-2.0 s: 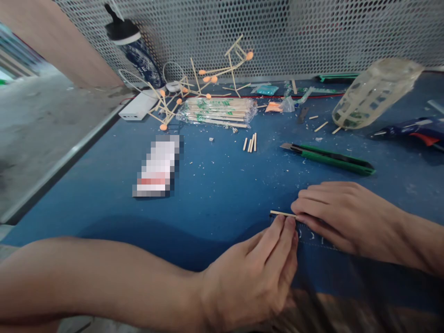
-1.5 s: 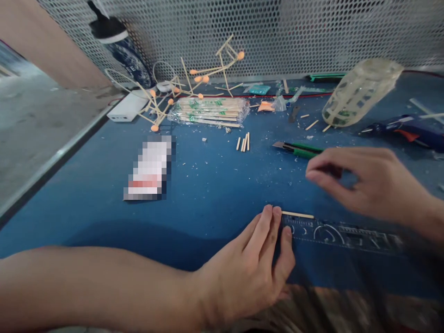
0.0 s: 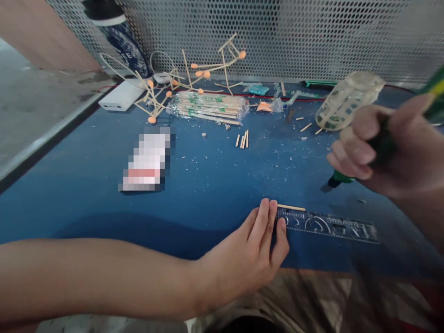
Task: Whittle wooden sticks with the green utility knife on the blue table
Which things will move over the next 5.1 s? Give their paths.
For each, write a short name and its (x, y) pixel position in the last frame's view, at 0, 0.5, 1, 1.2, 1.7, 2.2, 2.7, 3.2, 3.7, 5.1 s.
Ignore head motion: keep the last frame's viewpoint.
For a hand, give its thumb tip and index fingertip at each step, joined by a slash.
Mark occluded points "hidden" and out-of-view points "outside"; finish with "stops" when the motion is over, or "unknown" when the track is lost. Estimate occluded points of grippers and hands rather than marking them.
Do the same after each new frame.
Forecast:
green utility knife: (382, 143) (294, 154) (289, 158) (291, 159) (290, 158) stops
right hand: (401, 102)/(364, 146) (276, 133)/(297, 150) (270, 146)/(289, 153) (273, 147)/(293, 154) (272, 148)/(289, 152) (271, 150)/(285, 149) (271, 149)/(287, 151) (272, 148)/(286, 150) (272, 145)/(288, 150) (271, 145)/(288, 151)

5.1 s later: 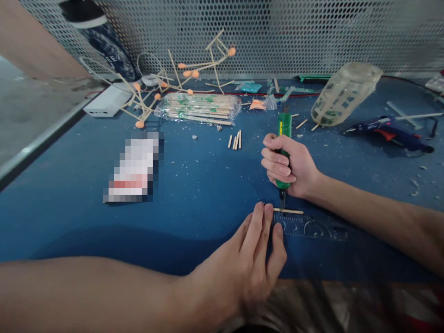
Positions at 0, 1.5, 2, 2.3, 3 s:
green utility knife: (284, 155) (287, 159) (283, 159) (279, 158) (301, 140)
thin wooden stick: (282, 210) (281, 210) (281, 210) (281, 210) (278, 202)
right hand: (264, 145)/(283, 151) (265, 151)/(288, 157) (260, 152)/(284, 157) (256, 152)/(278, 156) (278, 119)/(304, 131)

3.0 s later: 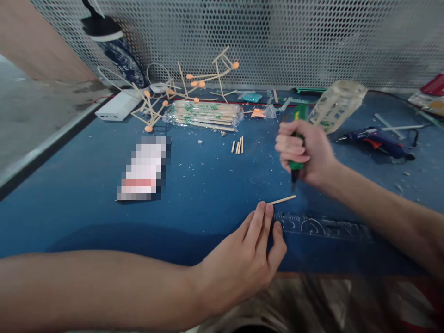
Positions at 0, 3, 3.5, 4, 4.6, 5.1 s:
green utility knife: (298, 146) hidden hidden hidden (307, 218) (307, 217)
thin wooden stick: (277, 202) (254, 231) (256, 232) (260, 234) stops
left hand: (272, 256)/(280, 225) (255, 225)/(262, 228) (256, 225)/(256, 230) (258, 228)/(261, 237) stops

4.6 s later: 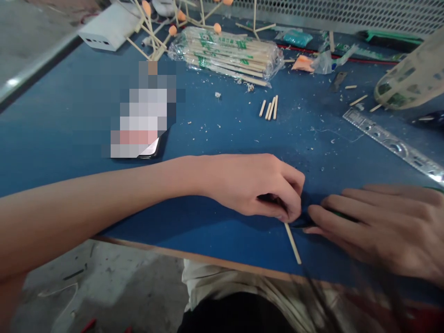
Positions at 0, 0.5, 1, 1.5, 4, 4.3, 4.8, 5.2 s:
green utility knife: (350, 218) (351, 217) (352, 218) (360, 213) (368, 209) (368, 210) stops
right hand: (317, 228)/(324, 221) (316, 227)/(326, 220) (315, 233)/(322, 225) (337, 222)/(322, 221) (329, 225)/(311, 221) (332, 228)/(312, 222) unknown

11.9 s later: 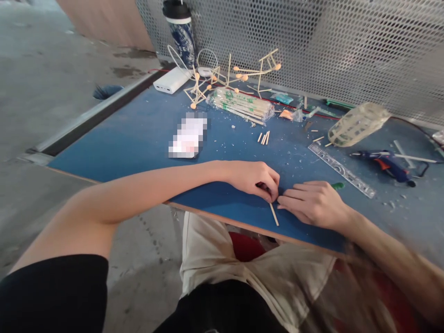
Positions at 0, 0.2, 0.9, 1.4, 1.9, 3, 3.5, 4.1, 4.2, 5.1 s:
green utility knife: (309, 194) (309, 194) (309, 194) (310, 194) (312, 196) (312, 192) (312, 193) (306, 196) (306, 196) (356, 206)
left hand: (273, 203)/(274, 208) (273, 202)/(274, 208) (272, 201)/(273, 206) (273, 202)/(273, 207) (273, 202)/(273, 208) (275, 199)/(274, 205) (274, 202)/(275, 208) (276, 201)/(276, 207) (275, 200)/(273, 206) (271, 196)/(270, 198)
right hand: (282, 204)/(283, 204) (281, 204)/(282, 205) (284, 205)/(282, 203) (281, 204)/(284, 204) (283, 205)/(285, 206) (288, 202)/(287, 199) (288, 203)/(286, 200) (285, 202)/(286, 199) (285, 202)/(286, 198) (325, 200)/(322, 198)

